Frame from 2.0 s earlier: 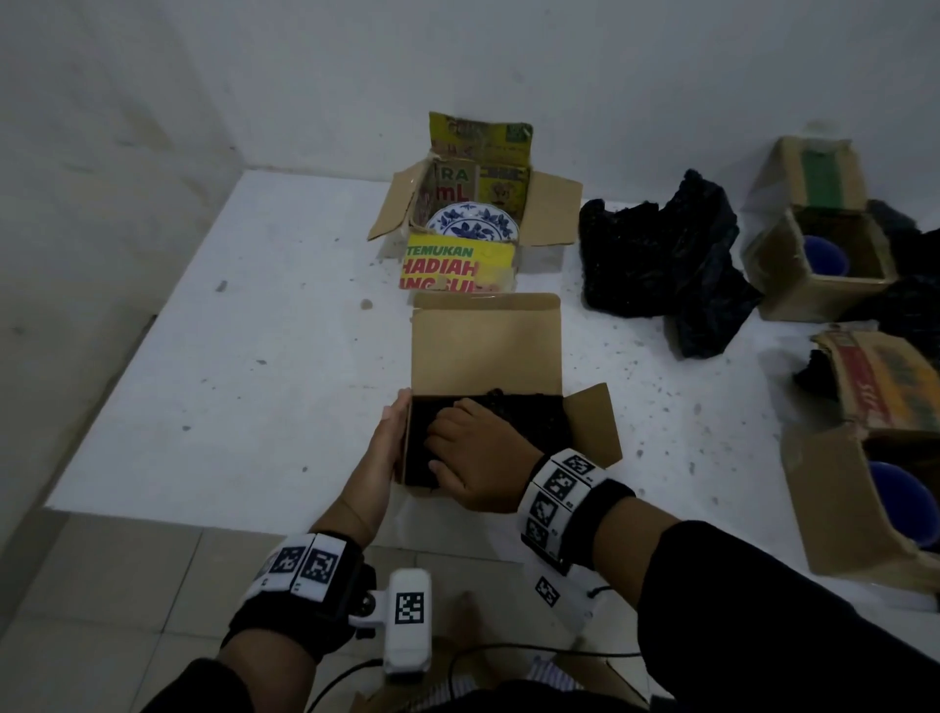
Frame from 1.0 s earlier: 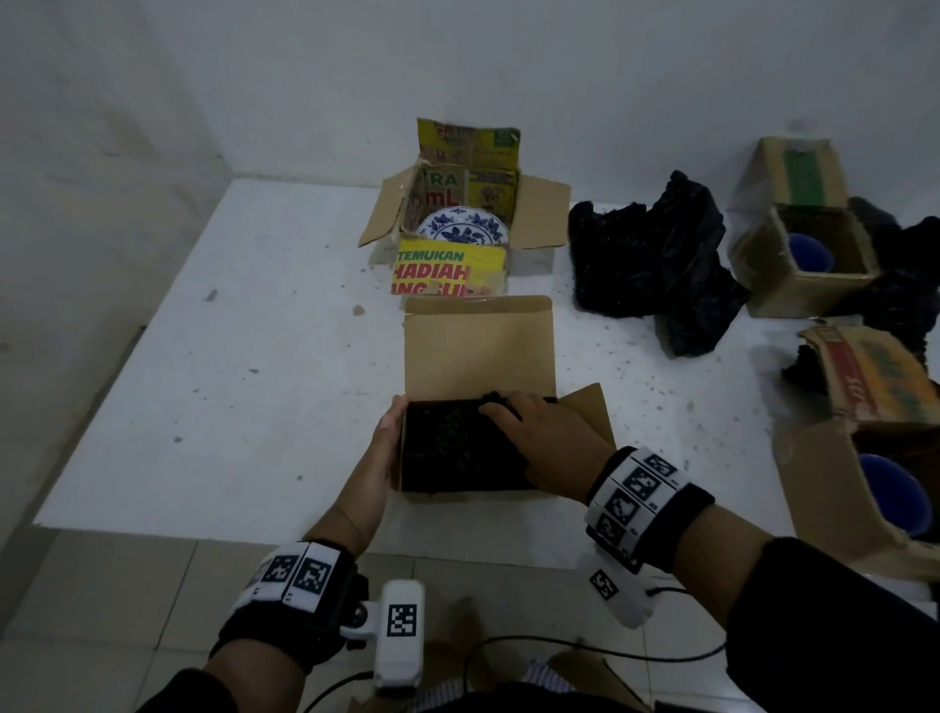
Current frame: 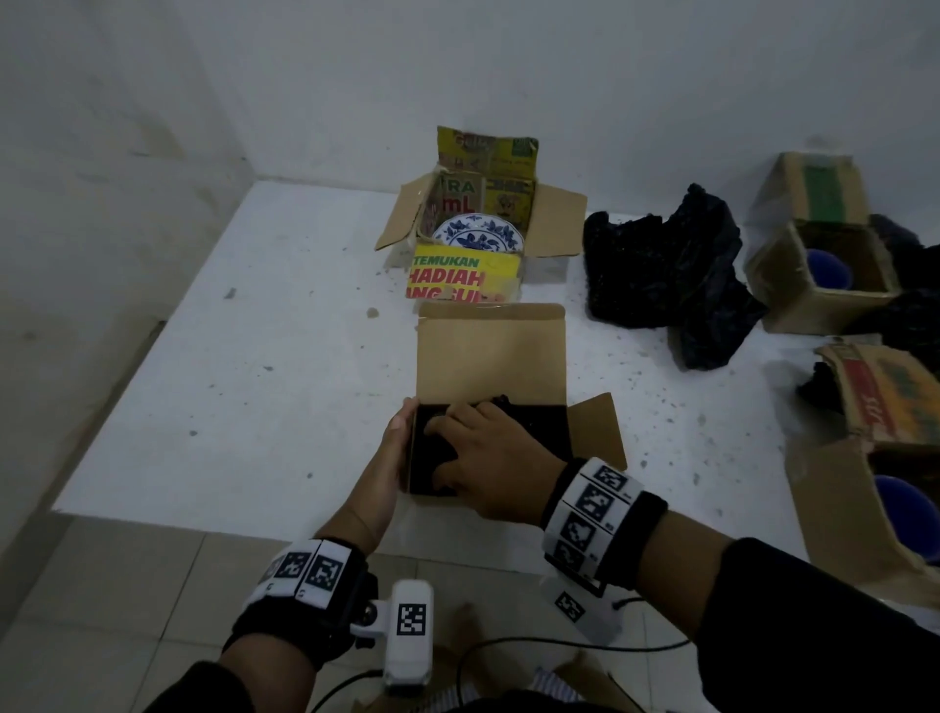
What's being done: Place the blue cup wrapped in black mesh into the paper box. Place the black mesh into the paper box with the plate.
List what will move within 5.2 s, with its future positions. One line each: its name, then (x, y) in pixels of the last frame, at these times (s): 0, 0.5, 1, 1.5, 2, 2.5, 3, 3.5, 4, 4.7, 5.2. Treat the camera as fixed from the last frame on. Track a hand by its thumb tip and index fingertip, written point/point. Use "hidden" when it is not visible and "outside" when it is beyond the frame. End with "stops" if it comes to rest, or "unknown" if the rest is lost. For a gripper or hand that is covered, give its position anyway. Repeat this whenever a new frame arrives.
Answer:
plain brown cardboard box: (492, 431) (492, 429) (490, 430) (492, 431) (494, 429) (492, 433) (492, 433) (493, 451) stops
black mesh bundle: (514, 426) (488, 436) (470, 447) (499, 445) (499, 445) (499, 445) (499, 445) hidden hidden hidden hidden
left hand: (397, 418)/(421, 398) (401, 415)/(421, 397) (420, 409)/(439, 405) (380, 420)/(362, 392) (446, 468)/(450, 441) (455, 469)/(422, 398) (457, 470)/(418, 387) (439, 478)/(416, 412) (435, 476)/(421, 414) (412, 449)/(417, 407) (436, 470)/(416, 409)
right hand: (459, 489)/(449, 492) (452, 471)/(444, 462) (473, 467)/(463, 417) (605, 409)/(599, 378) (560, 481)/(567, 385) (538, 478)/(533, 415) (538, 448)/(541, 371) (566, 456)/(556, 416) (523, 494)/(512, 458) (513, 486)/(498, 457) (512, 488)/(494, 463)

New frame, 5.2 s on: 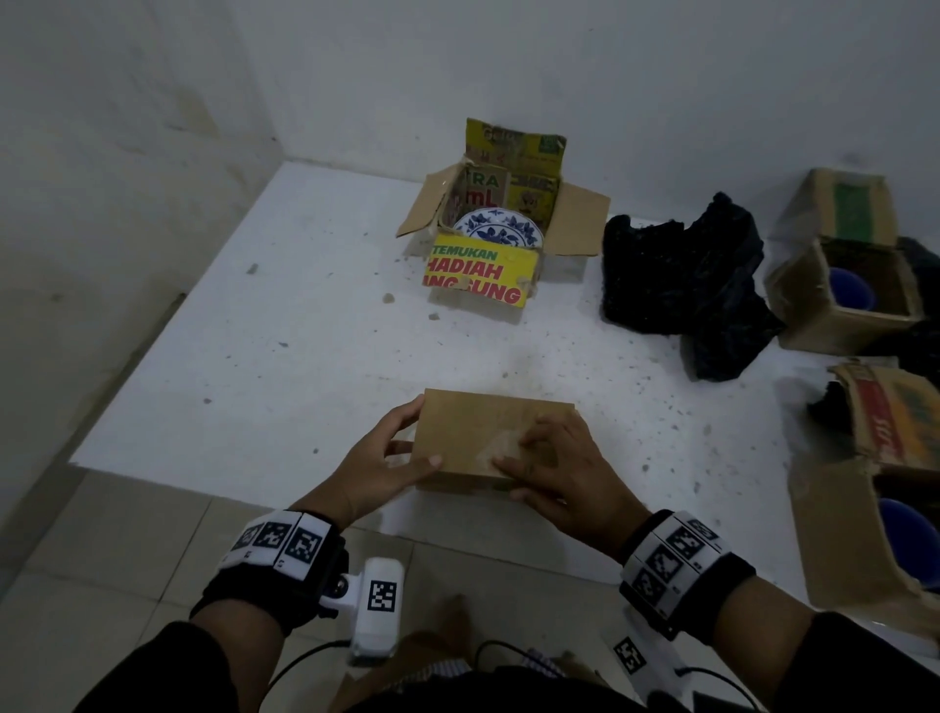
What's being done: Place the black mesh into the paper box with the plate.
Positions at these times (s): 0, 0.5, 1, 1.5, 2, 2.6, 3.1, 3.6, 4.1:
left hand: (440, 454)/(425, 393) (442, 462)/(427, 394) (447, 484)/(426, 391) (440, 483)/(418, 396) (460, 479)/(423, 397) (461, 475)/(424, 397) (459, 477)/(427, 397) (469, 483)/(428, 377) (520, 397)/(523, 326)
right hand: (513, 478)/(498, 453) (515, 476)/(499, 457) (522, 489)/(504, 452) (510, 524)/(500, 469) (500, 485)/(505, 457) (473, 490)/(502, 444) (468, 490)/(487, 428) (492, 532)/(481, 421) (553, 430)/(549, 392)

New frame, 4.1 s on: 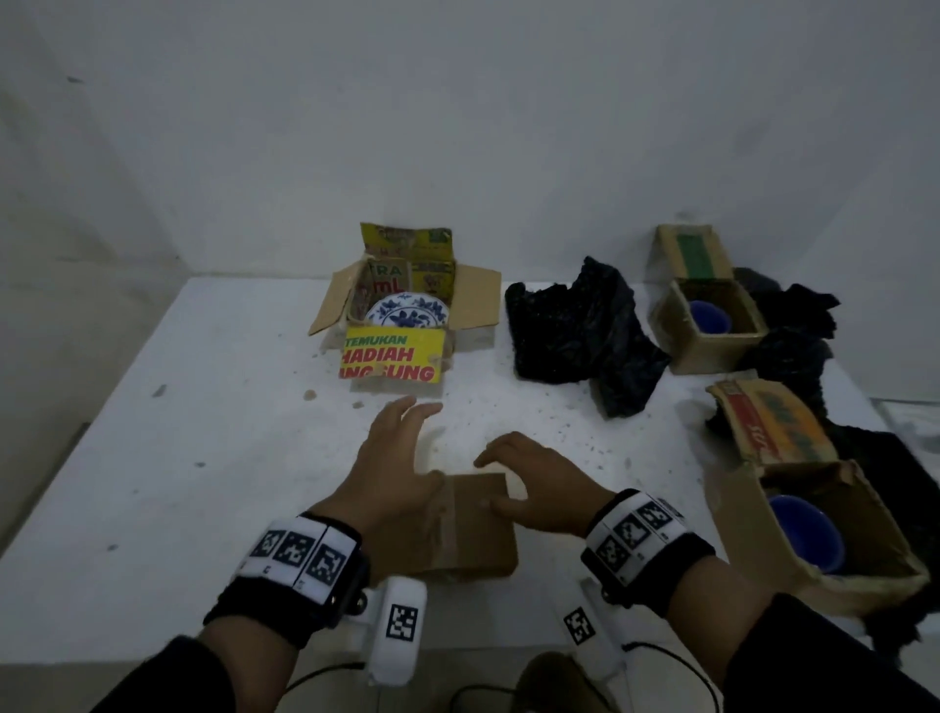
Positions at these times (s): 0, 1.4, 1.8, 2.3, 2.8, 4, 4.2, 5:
black mesh piece: (602, 303) (589, 259) (531, 229) (396, 250) (374, 274) (374, 290) stops
left hand: (446, 470)/(439, 401) (571, 288)/(570, 279) (507, 249)/(510, 237) (369, 260)/(374, 243) (350, 273)/(359, 269) (351, 303)/(359, 277) stops
right hand: (482, 496)/(474, 459) (585, 279)/(588, 276) (538, 236)/(541, 215) (424, 250)/(409, 249) (387, 274)/(382, 284) (381, 305)/(390, 287) (389, 334)/(390, 312) (378, 324)/(375, 299)

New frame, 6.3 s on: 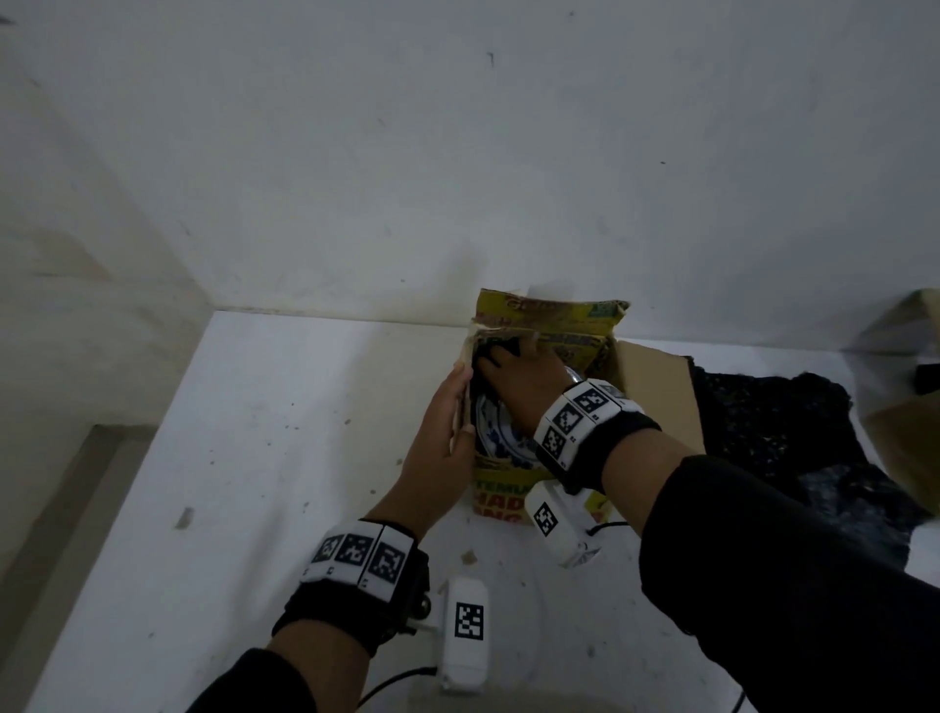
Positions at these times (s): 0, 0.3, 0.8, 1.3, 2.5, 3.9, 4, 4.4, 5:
black mesh piece: (489, 357) (487, 362) (482, 362) (480, 366) (489, 386) stops
black mesh piece: (859, 504) (859, 504) (859, 504) (859, 504) (859, 504) (895, 529) outside outside (569, 409)
left hand: (465, 431)/(470, 370) (467, 428)/(472, 368) (466, 429)/(470, 368) (466, 429)/(471, 370) (479, 417)/(474, 368) (815, 509)/(824, 497) (867, 489)/(853, 479) (932, 412)/outside (537, 393)/(550, 367)
right hand: (503, 408)/(480, 355) (501, 409)/(481, 366) (480, 389)/(478, 364) (490, 404)/(474, 365) (534, 428)/(503, 365) (881, 539)/(866, 524) outside/(914, 502) outside (581, 426)/(562, 372)

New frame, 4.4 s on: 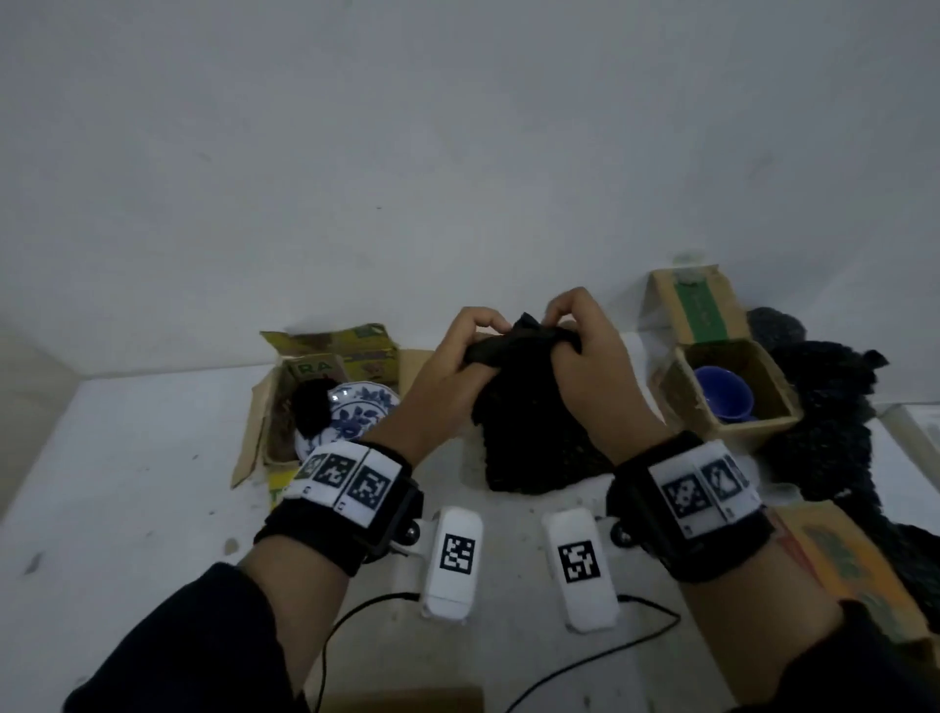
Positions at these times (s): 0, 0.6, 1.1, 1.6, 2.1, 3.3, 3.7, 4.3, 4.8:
black mesh piece: (520, 350) (292, 401) (336, 383) (360, 382) (351, 385) (356, 380) stops
left hand: (504, 356)/(509, 336) (281, 397)/(292, 375) (261, 387)/(285, 368) (226, 399)/(273, 376) (243, 403)/(271, 380) (248, 413)/(275, 386) (246, 416)/(278, 387) (263, 419)/(283, 390) (266, 421)/(279, 386)
right hand: (560, 346)/(544, 329) (316, 417)/(300, 377) (357, 381)/(347, 378) (360, 429)/(367, 376) (349, 423)/(362, 382) (347, 426)/(357, 376) (345, 460)/(366, 369) (348, 429)/(363, 374) (336, 446)/(362, 370)

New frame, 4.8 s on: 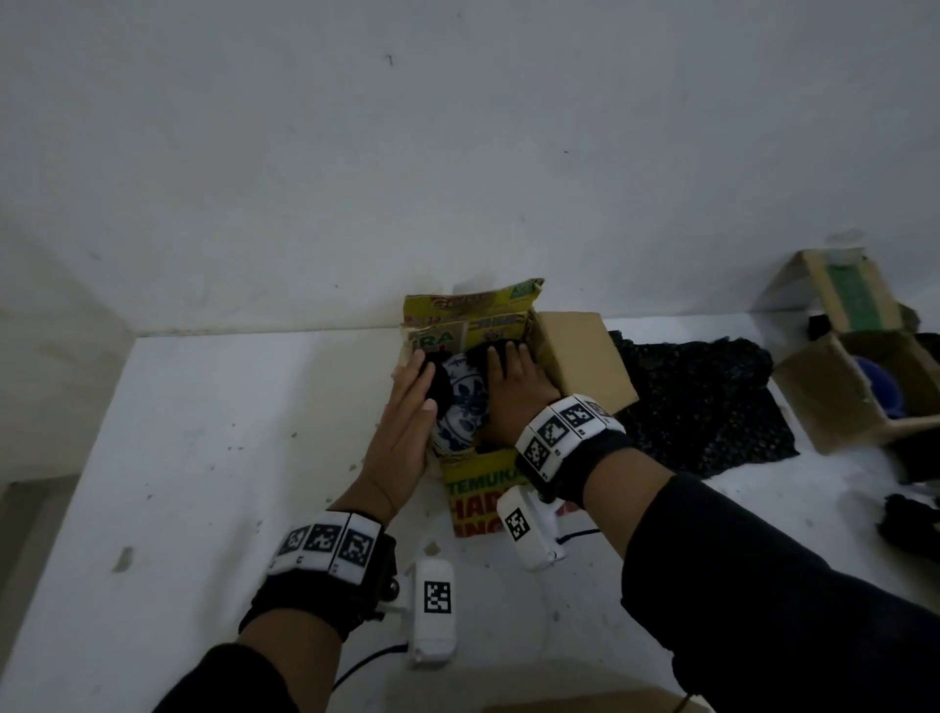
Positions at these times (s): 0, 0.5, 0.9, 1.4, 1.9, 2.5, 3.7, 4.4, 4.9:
black mesh piece: (496, 354) (513, 365) stops
black mesh piece: (703, 403) (703, 403) (669, 397) (702, 336) (633, 352) (477, 371) (438, 426) stops
left hand: (430, 401)/(430, 360) (588, 387)/(572, 336) (696, 423)/(719, 365) (764, 344)/(768, 302) (652, 337)/(689, 326) (460, 359)/(484, 338) (393, 379)/(421, 353) (397, 390)/(413, 361) (405, 391)/(415, 360)
right hand: (472, 428)/(496, 343) (616, 384)/(616, 334) (680, 406)/(694, 374) (780, 327)/(784, 300) (735, 335)/(711, 313) (534, 333)/(505, 323) (440, 438)/(452, 442) (452, 435)/(451, 433) (444, 436)/(457, 434)

